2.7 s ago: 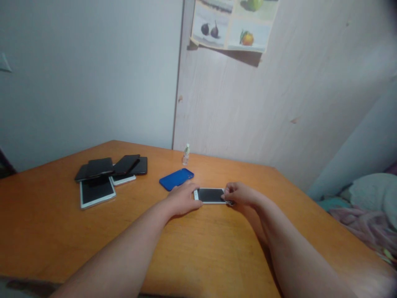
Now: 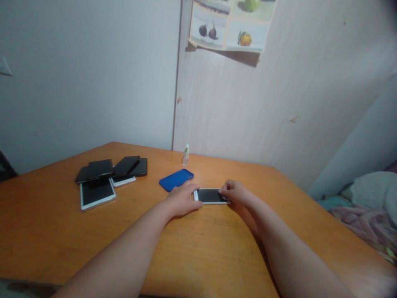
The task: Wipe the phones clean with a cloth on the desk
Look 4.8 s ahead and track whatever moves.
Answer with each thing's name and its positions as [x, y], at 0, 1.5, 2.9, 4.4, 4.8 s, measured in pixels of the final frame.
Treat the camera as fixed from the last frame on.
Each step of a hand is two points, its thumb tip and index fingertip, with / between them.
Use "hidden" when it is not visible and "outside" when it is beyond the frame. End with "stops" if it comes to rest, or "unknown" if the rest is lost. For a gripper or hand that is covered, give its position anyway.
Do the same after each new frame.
small grey cleaning cloth: [223, 191] [223, 193] [222, 192] [222, 197] [222, 199]

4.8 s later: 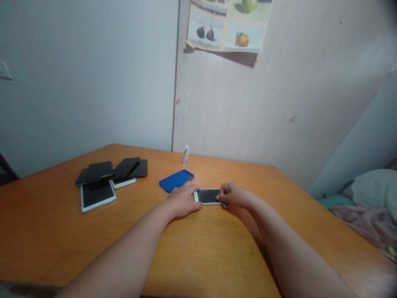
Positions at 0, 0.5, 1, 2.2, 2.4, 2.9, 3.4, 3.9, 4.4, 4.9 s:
white smartphone: [212, 196] [211, 196] [211, 196] [206, 195] [210, 196] [205, 197] [202, 197] stops
small grey cleaning cloth: [222, 199] [219, 196] [219, 194] [206, 199] [215, 191] hidden hidden hidden hidden hidden
right hand: [218, 198]/[223, 199] [217, 197]/[222, 198] [216, 196]/[221, 197] [207, 199]/[207, 203] [213, 194]/[212, 198] [208, 201]/[204, 199] [208, 204]/[197, 195] [202, 203]/[196, 197] [200, 201]/[196, 196] [205, 203]/[199, 194]

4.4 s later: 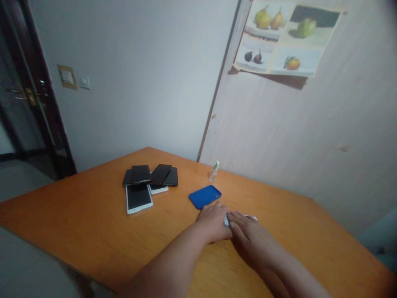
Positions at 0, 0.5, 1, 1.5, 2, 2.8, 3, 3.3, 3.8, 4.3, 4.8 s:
white smartphone: [231, 219] [232, 220] [240, 223] [238, 222] [237, 221] [241, 221] [242, 221] [243, 222] [242, 221] stops
right hand: [232, 226]/[225, 218] [237, 230]/[229, 216] [245, 226]/[238, 218] [241, 222]/[237, 213] [241, 225]/[238, 215] [252, 234]/[244, 226] [243, 239]/[236, 232] [251, 236]/[250, 239] [245, 236]/[240, 232] [242, 234]/[236, 227] [244, 229]/[238, 221]

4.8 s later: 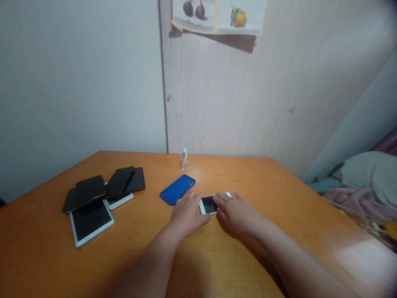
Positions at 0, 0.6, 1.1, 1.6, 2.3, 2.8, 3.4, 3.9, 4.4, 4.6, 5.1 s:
small grey cleaning cloth: hidden hidden hidden hidden hidden hidden hidden [217, 198] [233, 184] [234, 182] [228, 185]
left hand: [207, 215]/[206, 201] [207, 215]/[205, 201] [208, 215]/[204, 198] [207, 214]/[204, 198] [208, 215]/[205, 199] [208, 215]/[205, 201] [208, 214]/[205, 200] [208, 214]/[205, 201] [209, 201]/[207, 205] [206, 195]/[202, 207] [204, 194]/[201, 205]
right hand: [219, 210]/[213, 203] [223, 202]/[222, 199] [218, 220]/[205, 212] [216, 220]/[203, 215] [221, 205]/[217, 201] [219, 206]/[216, 208] [218, 205]/[216, 210] [220, 202]/[219, 206] [233, 183]/[233, 187] [233, 179]/[233, 183] [225, 185]/[221, 186]

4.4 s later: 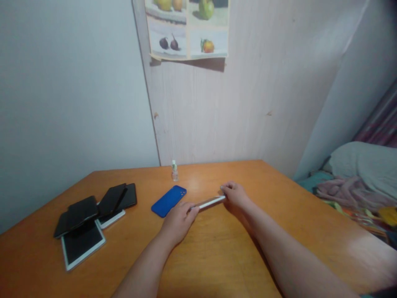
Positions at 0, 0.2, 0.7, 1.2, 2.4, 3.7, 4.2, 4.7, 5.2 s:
small grey cleaning cloth: [222, 190] [222, 187] [217, 190] [217, 191] [221, 188] [217, 188] [195, 207] [194, 207] [199, 202]
left hand: [198, 209]/[197, 213] [194, 203]/[192, 215] [193, 202]/[191, 214] [192, 201]/[192, 212] [198, 207]/[197, 213] stops
right hand: [222, 188]/[223, 192] [222, 184]/[222, 188] [213, 191]/[211, 193] [213, 191]/[210, 191] [217, 186]/[214, 187] [215, 187]/[212, 191] [197, 208]/[193, 211] [200, 207]/[193, 208] [201, 204]/[195, 204]

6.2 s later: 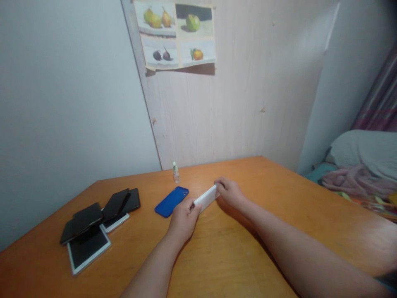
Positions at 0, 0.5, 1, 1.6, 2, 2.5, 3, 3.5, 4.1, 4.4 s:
white smartphone: [206, 199] [205, 199] [206, 198] [211, 193] [207, 198] [204, 199] [206, 199] [196, 196] stops
small grey cleaning cloth: [218, 185] [214, 188] [216, 186] [198, 201] [220, 184] [207, 194] [219, 185] [203, 192] [204, 190] [205, 190]
left hand: [200, 205]/[200, 208] [200, 205]/[200, 208] [200, 205]/[200, 209] [201, 205]/[202, 208] [201, 205]/[201, 207] [201, 205]/[201, 208] [200, 210]/[195, 216] [195, 200]/[197, 199] [197, 200]/[199, 194] [199, 200]/[199, 196]
right hand: [217, 185]/[212, 186] [213, 189]/[208, 188] [216, 187]/[210, 186] [199, 203]/[194, 204] [217, 183]/[214, 186] [206, 194]/[203, 199] [218, 184]/[216, 188] [205, 190]/[201, 194] [204, 188]/[198, 188] [203, 190]/[200, 189]

